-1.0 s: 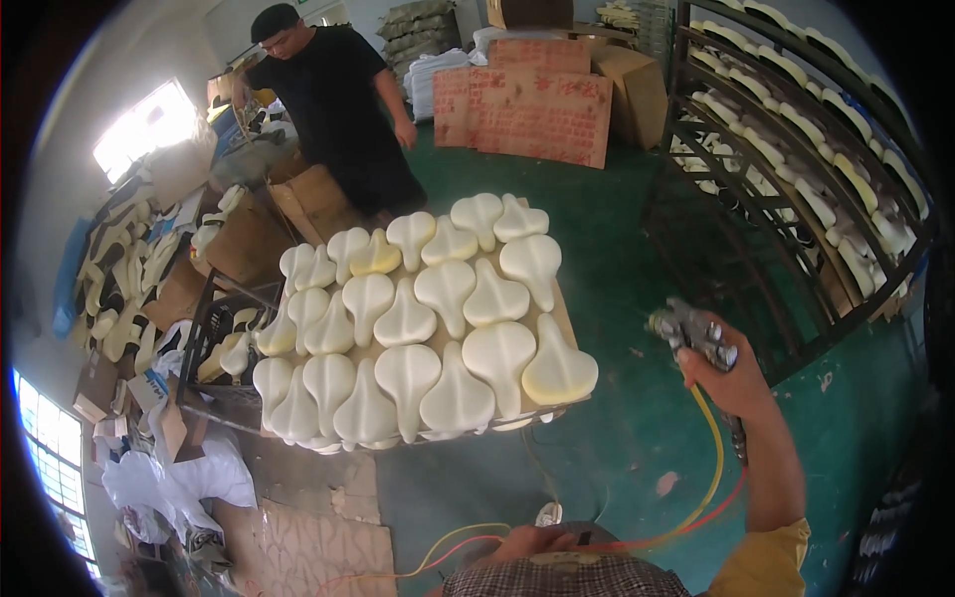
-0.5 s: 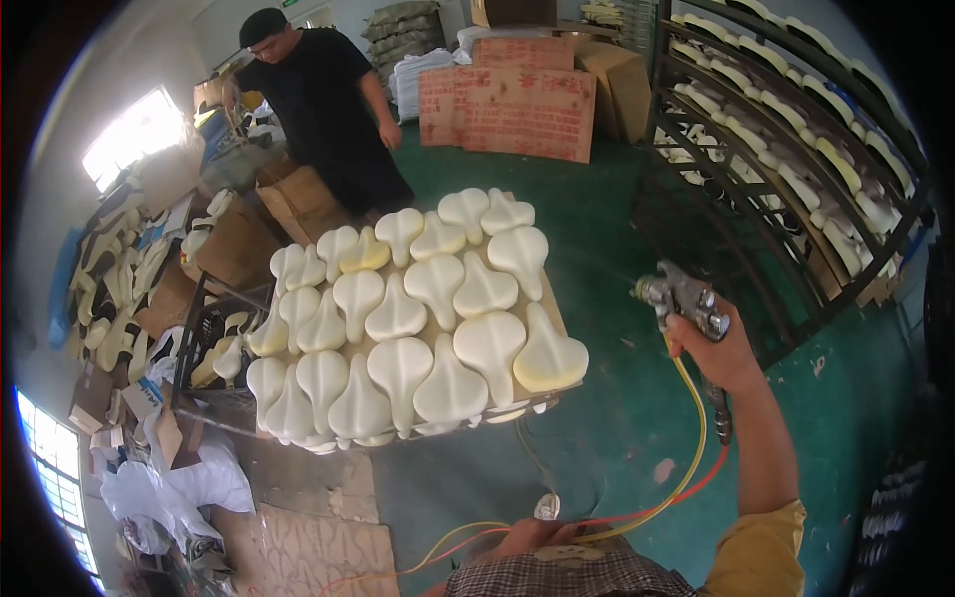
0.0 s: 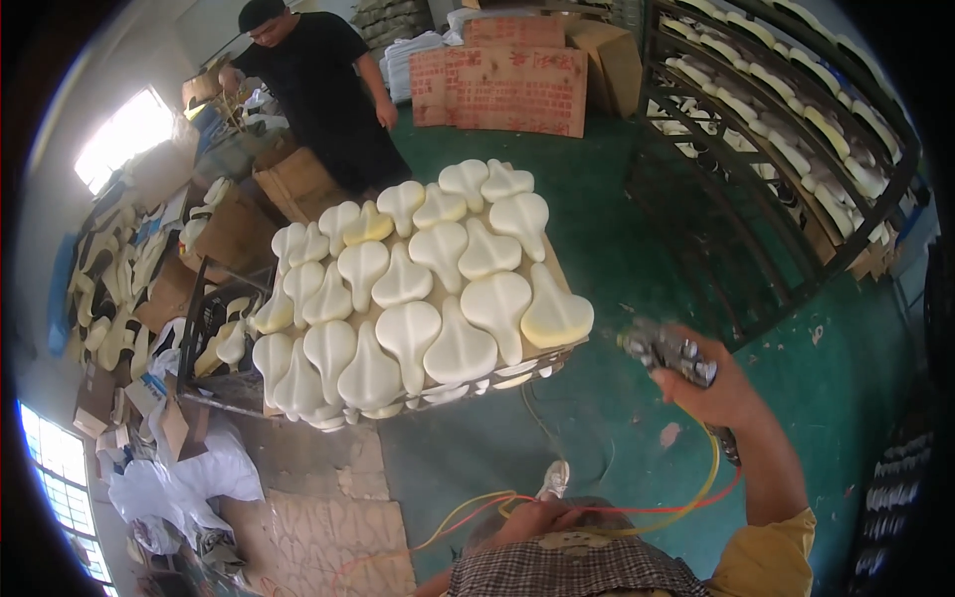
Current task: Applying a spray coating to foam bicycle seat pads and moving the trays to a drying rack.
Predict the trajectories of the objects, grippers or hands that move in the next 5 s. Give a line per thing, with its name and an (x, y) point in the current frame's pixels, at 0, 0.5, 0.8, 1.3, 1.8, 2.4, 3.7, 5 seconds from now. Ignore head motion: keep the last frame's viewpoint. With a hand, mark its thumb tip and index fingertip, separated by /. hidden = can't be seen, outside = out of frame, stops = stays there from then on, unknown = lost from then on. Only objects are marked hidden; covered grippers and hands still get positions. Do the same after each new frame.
metal spray gun: (668, 352) (663, 408) (712, 400) (705, 427) (717, 429) (742, 395) (734, 355) (719, 367)
yellow and red hoses: (657, 516) (648, 554) (651, 564) (654, 576) (668, 565) (716, 509) (646, 448) (646, 455)
left hand: (575, 517)/(570, 515) (561, 540)/(556, 538) (565, 549)/(559, 548) (561, 555)/(557, 553) (571, 539)/(563, 537) (614, 472)/(599, 472) (634, 434)/(622, 437) (632, 442)/(623, 442)
right hand: (661, 374)/(657, 332) (653, 427)/(650, 387) (700, 422)/(704, 380) (693, 447)/(698, 406) (697, 455)/(704, 410) (730, 404)/(726, 394) (723, 370)/(724, 358) (708, 387)/(709, 364)

